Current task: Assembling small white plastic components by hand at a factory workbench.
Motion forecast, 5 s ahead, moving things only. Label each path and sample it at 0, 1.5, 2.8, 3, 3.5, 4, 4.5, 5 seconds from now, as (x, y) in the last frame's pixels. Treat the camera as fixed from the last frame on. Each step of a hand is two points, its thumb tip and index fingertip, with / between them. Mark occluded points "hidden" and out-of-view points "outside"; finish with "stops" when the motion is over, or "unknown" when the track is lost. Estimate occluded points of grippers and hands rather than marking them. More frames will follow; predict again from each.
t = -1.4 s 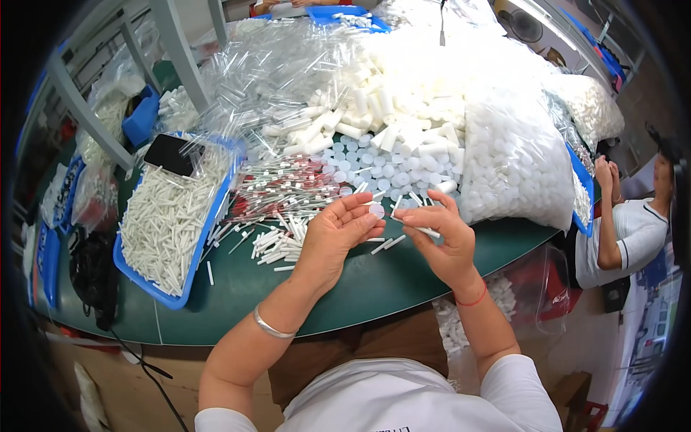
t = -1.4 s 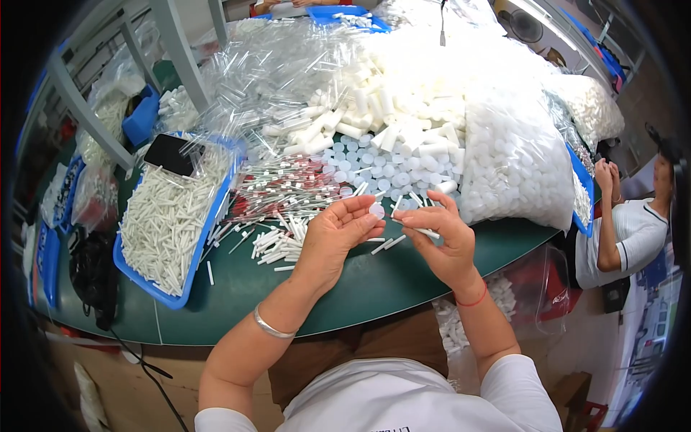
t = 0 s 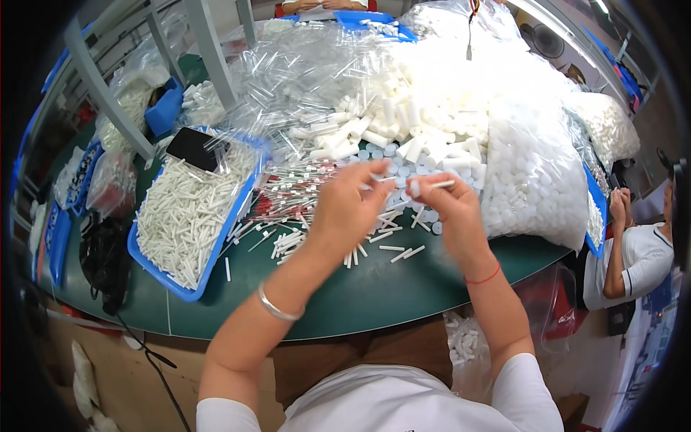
translucent round cap: (415, 189) hidden (372, 221) (383, 202) (390, 189) (372, 214) hidden hidden
thin pin with white sleeve: (439, 185) (393, 208) hidden hidden hidden hidden hidden hidden
white cylindrical plastic housing: hidden (377, 208) (390, 223) (402, 209) (407, 195) (388, 218) (384, 230) (392, 247)
left hand: (387, 185)/(384, 171) (373, 208)/(378, 204) (349, 188)/(342, 179) (298, 153)/(290, 141) (292, 140)/(295, 117) (378, 221)/(371, 209) (380, 227)/(382, 236) (387, 231)/(386, 259)
right hand: (424, 189)/(420, 185) (397, 212)/(396, 203) (386, 237)/(390, 218) (395, 218)/(401, 205) (404, 207)/(406, 191) (391, 227)/(386, 209) (382, 244)/(376, 210) (387, 261)/(355, 226)

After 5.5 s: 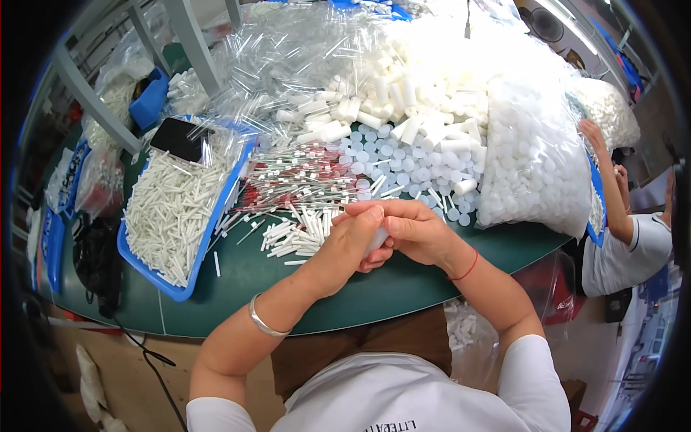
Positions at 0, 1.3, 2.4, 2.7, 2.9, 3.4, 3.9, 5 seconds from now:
thin red-tipped pin: hidden hidden hidden (380, 172) (383, 183) (388, 191) (381, 205) (408, 169)
thin white plastic sleeve: hidden hidden hidden (386, 192) (363, 182) (368, 190) (376, 205) (437, 177)
left hand: (377, 208)/(387, 244) (399, 253)/(402, 248) (380, 241)/(394, 216) (382, 206)/(386, 191) (361, 189)/(365, 181) (365, 196)/(366, 189) (376, 218)/(376, 206) (385, 170)/(386, 157)
right hand: (387, 219)/(348, 213) (463, 354)/(475, 340) (320, 151)/(321, 151) (389, 160)/(392, 157) (404, 190)/(404, 186) (410, 200)/(411, 194) (391, 215)/(386, 202) (420, 179)/(422, 169)

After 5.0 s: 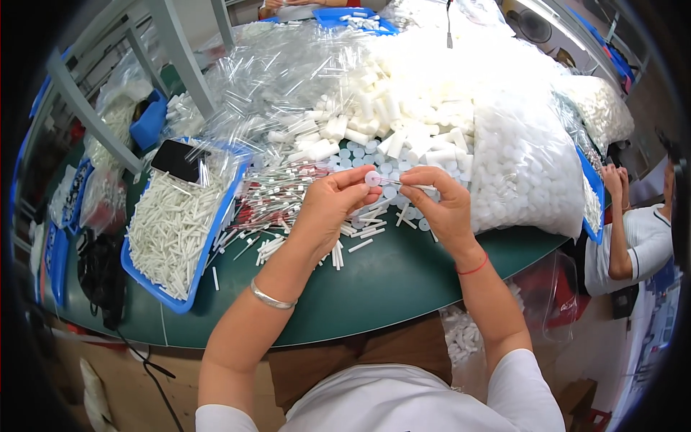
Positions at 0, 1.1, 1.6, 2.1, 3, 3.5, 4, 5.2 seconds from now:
thin white plastic sleeve: (421, 187) (426, 182) (463, 153) (408, 184) hidden hidden hidden hidden
translucent round cap: (373, 178) (402, 182) (441, 164) hidden hidden (361, 201) (363, 205) hidden
white cylindrical plastic housing: hidden hidden (390, 138) (385, 198) (368, 211) (377, 205) (380, 208) (379, 250)
left hand: (371, 183)/(372, 170) (398, 190)/(395, 180) (397, 144)/(385, 135) (396, 206)/(395, 190) (371, 215)/(365, 196) (252, 150)/(254, 133) (359, 213)/(360, 200) (371, 235)/(376, 254)
right hand: (405, 190)/(405, 180) (412, 186)/(407, 182) (451, 158)/(442, 157) (403, 192)/(401, 184) (381, 226)/(367, 203) (380, 217)/(376, 196) (384, 220)/(380, 199) (374, 264)/(344, 229)

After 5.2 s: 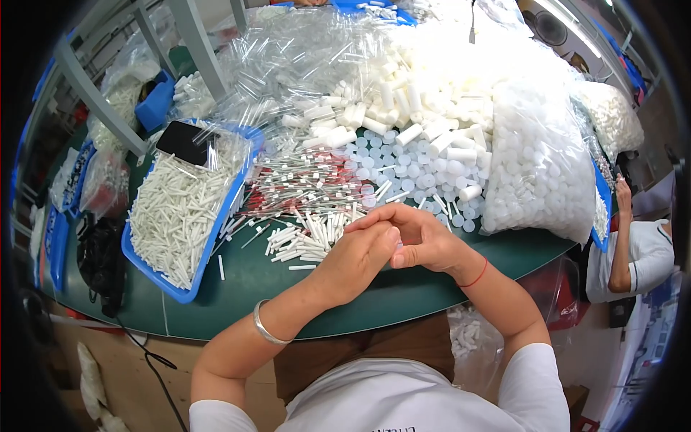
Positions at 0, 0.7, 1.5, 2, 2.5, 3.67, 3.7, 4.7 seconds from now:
translucent round cap: hidden (407, 244) (426, 319) (423, 313) (428, 313) (431, 331) (432, 333) hidden
white cylindrical plastic housing: (397, 244) (398, 256) (433, 331) (429, 326) (428, 331) (428, 348) (428, 350) hidden
left hand: (391, 229)/(393, 248) (393, 229)/(406, 257) (418, 326)/(433, 316) (417, 317)/(432, 312) (422, 322)/(432, 317) (426, 336)/(434, 342) (427, 337)/(434, 343) (308, 268)/(310, 261)
right hand: (394, 259)/(362, 221) (400, 265)/(372, 215) (428, 334)/(418, 337) (420, 321)/(420, 330) (434, 318)/(417, 330) (420, 366)/(439, 327) (421, 366)/(440, 328) (391, 222)/(390, 216)

